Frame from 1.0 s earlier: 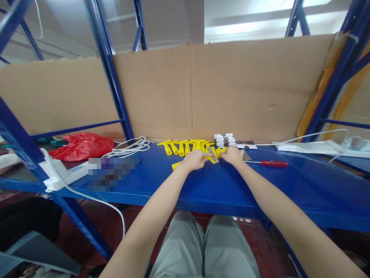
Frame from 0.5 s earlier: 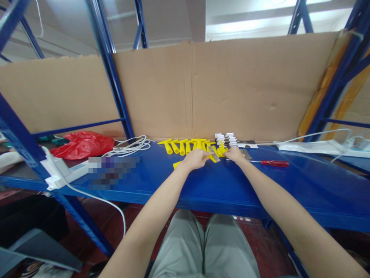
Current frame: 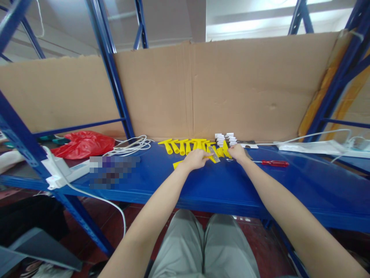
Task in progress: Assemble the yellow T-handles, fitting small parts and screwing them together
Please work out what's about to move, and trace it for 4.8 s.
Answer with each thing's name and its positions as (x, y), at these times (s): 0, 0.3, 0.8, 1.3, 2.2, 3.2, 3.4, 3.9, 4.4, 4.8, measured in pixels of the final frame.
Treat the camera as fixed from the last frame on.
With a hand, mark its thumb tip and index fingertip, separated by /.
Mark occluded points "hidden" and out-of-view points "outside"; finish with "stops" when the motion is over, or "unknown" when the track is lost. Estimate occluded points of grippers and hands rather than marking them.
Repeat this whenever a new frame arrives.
yellow clamp plate: (225, 148) (223, 135) (229, 143) (227, 156) (222, 153) (218, 154) (217, 154) (215, 155) stops
right hand: (228, 150)/(226, 152) (224, 140)/(227, 143) (231, 132)/(234, 135) (221, 151)/(222, 148) (221, 149)/(221, 150) unknown

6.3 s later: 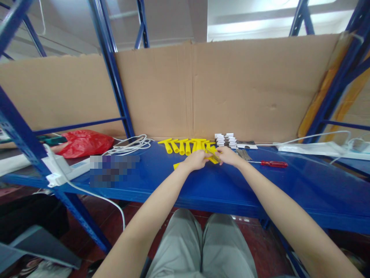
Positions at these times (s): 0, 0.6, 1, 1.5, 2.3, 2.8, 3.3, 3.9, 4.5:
yellow clamp plate: (214, 153) (220, 145) (220, 145) (223, 146) (220, 157) (220, 159) (219, 160) (216, 165) (217, 159)
metal scraper blade: hidden (219, 158) (217, 157) (214, 161) (219, 167) (219, 167) (220, 168) (222, 169) (221, 161)
left hand: (208, 159)/(213, 155) (209, 158)/(216, 154) (208, 156)/(215, 153) (205, 162)/(213, 160) (210, 166)/(215, 166) (211, 167)/(215, 167) (210, 166)/(214, 163) (211, 167)/(214, 163) (212, 161)/(214, 161)
right hand: (213, 153)/(215, 157) (216, 153)/(215, 152) (214, 152)/(217, 151) (222, 140)/(220, 149) (219, 158)/(223, 157) (217, 161)/(225, 161) (217, 162)/(225, 162) (215, 165)/(222, 166) (218, 160)/(225, 161)

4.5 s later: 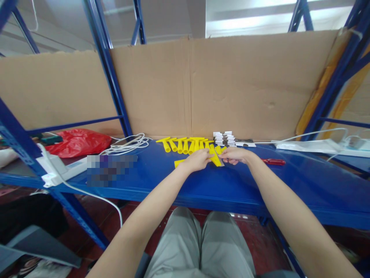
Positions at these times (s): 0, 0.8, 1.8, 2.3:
yellow clamp plate: (215, 158) (214, 152) (216, 155) (212, 148)
left hand: (210, 160)/(212, 159) (208, 154)/(212, 152) (209, 156)/(215, 154) (204, 152)/(212, 148)
right hand: (217, 158)/(224, 159) (213, 151)/(220, 153) (213, 150)/(219, 150) (212, 152)/(215, 152)

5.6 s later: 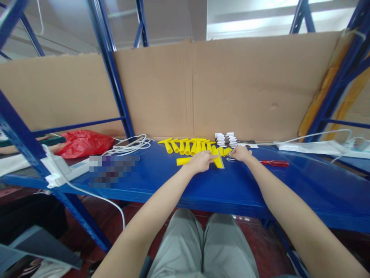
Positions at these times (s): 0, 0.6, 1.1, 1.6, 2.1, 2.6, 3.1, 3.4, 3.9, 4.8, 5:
yellow T-handle scraper body: (199, 161) (200, 161) (200, 161) (201, 160) (201, 161) (201, 161) (201, 161) (201, 161) (198, 157) (195, 157) (193, 153)
yellow clamp plate: (218, 160) (218, 161) (220, 162) (220, 159) (220, 162) (220, 162) (219, 161) (219, 161) (216, 154) (212, 148) (205, 143)
metal scraper blade: (221, 159) (222, 161) (223, 161) (223, 158) (224, 162) (224, 163) (223, 163) (223, 163) (220, 155) (199, 136) (194, 131)
left hand: (212, 160)/(218, 157) (212, 161)/(217, 159) (213, 163)/(220, 160) (214, 160)/(219, 158) (214, 162)/(219, 160) (214, 161)/(219, 160) (214, 161)/(217, 160) (214, 161)/(218, 160) (209, 156)/(215, 152) (207, 154)/(214, 148) (208, 145)/(211, 141)

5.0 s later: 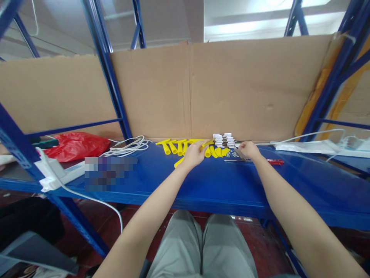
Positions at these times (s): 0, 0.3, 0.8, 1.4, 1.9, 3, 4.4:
yellow T-handle scraper body: (191, 154) (186, 147) (195, 162) stops
yellow clamp plate: (203, 144) (185, 130) (196, 145) (199, 149) (199, 150) (203, 151) (203, 148)
metal scraper blade: (192, 132) (184, 125) hidden hidden hidden hidden hidden
left hand: (206, 146)/(209, 142) (192, 131)/(189, 138) (203, 149)/(201, 149) (205, 154)/(204, 154) (205, 156)/(205, 155) (208, 157)/(206, 159) (208, 154)/(207, 152)
right hand: (237, 149)/(236, 151) (237, 155)/(235, 156) (236, 155)/(234, 156) (236, 153)/(234, 152) (223, 151)/(222, 154) (211, 155)/(211, 155) (209, 152)/(211, 150)

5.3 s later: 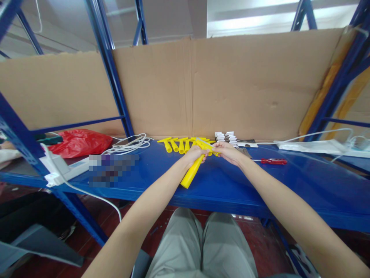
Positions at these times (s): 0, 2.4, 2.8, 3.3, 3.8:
yellow T-handle scraper body: (196, 164) (187, 161) stops
yellow clamp plate: (204, 146) (192, 141) stops
red-handled screwdriver: (266, 161) hidden (246, 144) (240, 146) (241, 147)
left hand: (209, 152)/(208, 152) (196, 148)/(196, 149) stops

